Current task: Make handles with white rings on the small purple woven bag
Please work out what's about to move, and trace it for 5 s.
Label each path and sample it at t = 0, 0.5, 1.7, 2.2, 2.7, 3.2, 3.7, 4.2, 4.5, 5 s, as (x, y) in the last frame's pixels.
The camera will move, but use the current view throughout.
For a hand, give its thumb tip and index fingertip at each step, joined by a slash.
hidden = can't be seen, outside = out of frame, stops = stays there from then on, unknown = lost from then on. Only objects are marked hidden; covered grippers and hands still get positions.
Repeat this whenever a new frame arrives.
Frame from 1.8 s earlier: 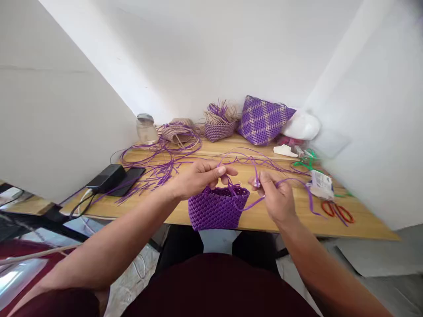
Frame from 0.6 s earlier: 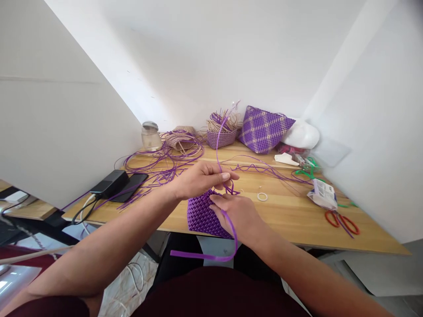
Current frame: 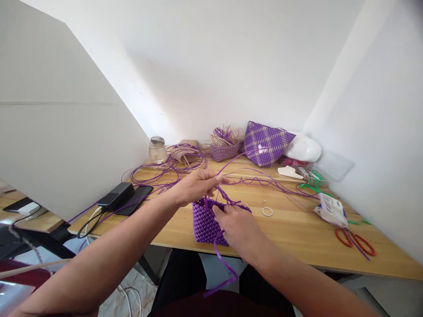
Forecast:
small purple woven bag: (213, 222) (212, 221) (215, 232) (216, 230) (213, 208) (217, 221) (226, 210) (215, 219) (211, 218) (211, 217)
purple strip with white tip: (219, 173) (225, 172) (235, 177) (232, 173) (233, 174) (234, 181) (231, 163) (230, 164) (223, 162) (220, 161)
left hand: (224, 176)/(229, 184) (234, 174)/(225, 188) (237, 183)/(227, 188) (238, 171)/(226, 184) (235, 175)/(229, 185) (234, 189)/(234, 197) (232, 169)/(224, 178) (233, 169)/(229, 180) (226, 168)/(222, 176) (224, 169)/(220, 176)
right hand: (224, 220)/(215, 211) (220, 216)/(214, 209) (223, 206)/(203, 197) (233, 208)/(230, 200) (215, 215)/(218, 210) (228, 185)/(229, 191) (228, 174)/(224, 171) (217, 217)/(214, 198) (206, 213)/(209, 204) (206, 212)/(209, 207)

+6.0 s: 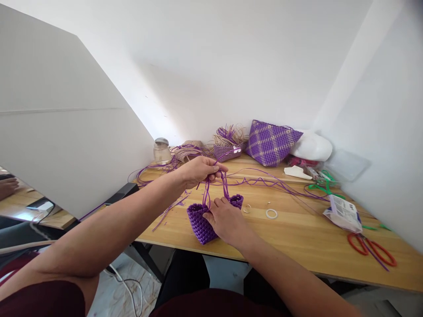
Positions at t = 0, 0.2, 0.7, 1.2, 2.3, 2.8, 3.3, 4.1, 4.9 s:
small purple woven bag: (210, 219) (209, 219) (212, 214) (216, 213) (212, 207) stops
purple strip with white tip: (217, 161) (217, 161) (219, 162) (226, 158) (229, 163) (224, 162) (230, 161) (228, 158) (230, 163)
left hand: (222, 168)/(227, 172) (218, 170)/(227, 170) (221, 169)/(226, 172) (221, 166)/(229, 165) (222, 170)/(228, 162) (217, 168)/(224, 160) (219, 168)/(227, 162) (218, 165)/(225, 155) (220, 170)/(225, 160)
right hand: (205, 214)/(209, 208) (203, 213)/(209, 209) (223, 165)/(225, 159) (237, 147)/(233, 150) (229, 184)/(222, 185) (213, 203)/(209, 200) (212, 204)/(209, 201) (214, 202)/(210, 201) (213, 205)/(208, 197)

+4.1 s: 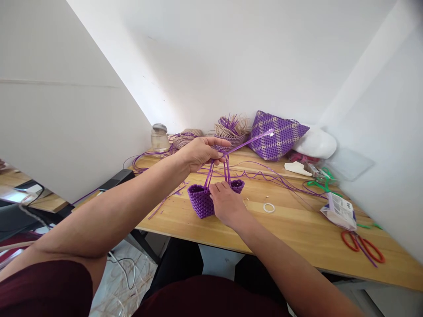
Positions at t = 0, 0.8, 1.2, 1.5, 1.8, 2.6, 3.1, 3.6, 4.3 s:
small purple woven bag: (210, 199) (210, 202) (214, 202) (215, 204) (217, 204) (217, 205) (212, 205) (212, 208) (211, 208)
purple strip with white tip: (231, 151) (234, 156) (232, 162) (229, 162) (227, 161) (228, 165) (225, 169) (223, 171) (223, 174)
left hand: (220, 158)/(229, 147) (222, 163)/(228, 153) (224, 165)/(229, 152) (225, 167)/(230, 153) (227, 168)/(231, 155) (225, 168)/(229, 157) (225, 166)/(227, 158) (221, 167)/(223, 160) (218, 166)/(221, 160)
right hand: (213, 195)/(209, 193) (212, 198)/(207, 190) (238, 159)/(234, 165) (233, 164)/(233, 168) (233, 164)/(231, 166) (226, 161)/(231, 172) (222, 171)/(228, 177) (220, 175)/(222, 177) (223, 186)/(225, 191)

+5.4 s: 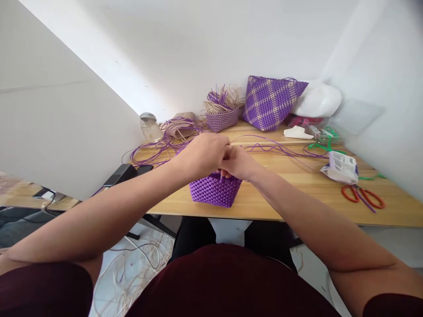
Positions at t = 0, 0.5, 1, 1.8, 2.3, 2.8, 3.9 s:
purple strip with white tip: hidden (181, 159) (184, 170) (186, 201) (199, 219) (192, 217) (191, 226)
left hand: (224, 148)/(226, 151) (217, 158)/(218, 161) (218, 168)/(208, 175) (217, 183)/(214, 187) (225, 189)/(222, 194) (214, 190)/(211, 195) (212, 196)/(208, 200)
right hand: (215, 165)/(219, 168) (211, 172)/(215, 174) (215, 177)/(220, 180) (226, 186)/(224, 186) (245, 175)/(245, 177) (271, 193)/(263, 184) (246, 184)/(242, 181)

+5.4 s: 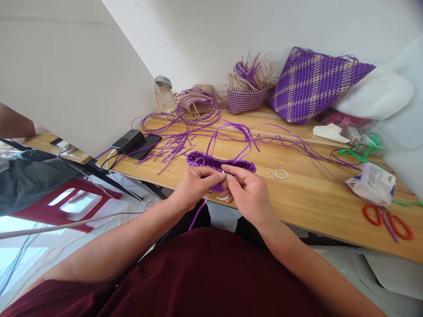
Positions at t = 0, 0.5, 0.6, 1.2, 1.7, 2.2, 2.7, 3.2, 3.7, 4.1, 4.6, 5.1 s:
purple strip with white tip: (202, 205) (190, 201) (186, 204) (201, 164) (200, 163) (192, 156) (201, 163) (184, 195) (194, 177) (203, 163) (187, 197) (184, 193)
left hand: (226, 175)/(225, 180) (220, 175)/(215, 178) (217, 175)/(214, 178) (213, 178)/(207, 178) (208, 175)/(216, 171) (204, 175)/(212, 171) (206, 163)/(205, 164) (211, 175)/(209, 175) (202, 167)/(202, 168) (202, 166)/(204, 162) (211, 158)/(208, 169) (211, 167)/(207, 167)
right hand: (224, 175)/(220, 166) (228, 178)/(218, 172) (226, 178)/(215, 171) (219, 175)/(215, 173) (223, 170)/(216, 176) (204, 162)/(203, 164) (214, 163)/(214, 168) (207, 184)/(202, 181) (212, 160)/(199, 165) (212, 158)/(209, 162) (218, 166)/(215, 174) (204, 183)/(210, 186)

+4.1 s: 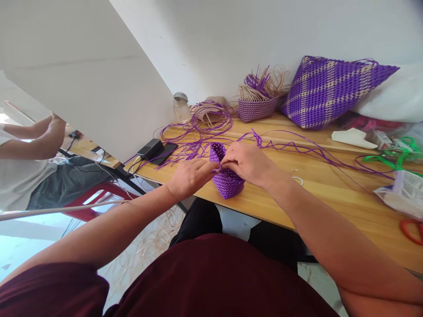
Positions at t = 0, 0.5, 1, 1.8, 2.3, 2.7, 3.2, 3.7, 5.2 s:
purple strip with white tip: (215, 168) (201, 199) (199, 195) (224, 171) (223, 172) (227, 170) (200, 200) (207, 204) (213, 203)
left hand: (214, 171)/(216, 168) (222, 164)/(220, 174) (222, 173)/(219, 173) (220, 172)/(218, 173) (220, 172)/(221, 171) (223, 174)/(224, 172) (229, 171)/(226, 177) (232, 180)/(228, 181) (238, 164)/(233, 174)
right hand: (224, 164)/(221, 167) (230, 171)/(226, 178) (216, 186)/(222, 190) (232, 166)/(223, 171) (223, 169)/(224, 171) (232, 163)/(234, 167) (237, 175)/(240, 182) (229, 185)/(231, 192) (239, 163)/(235, 165)

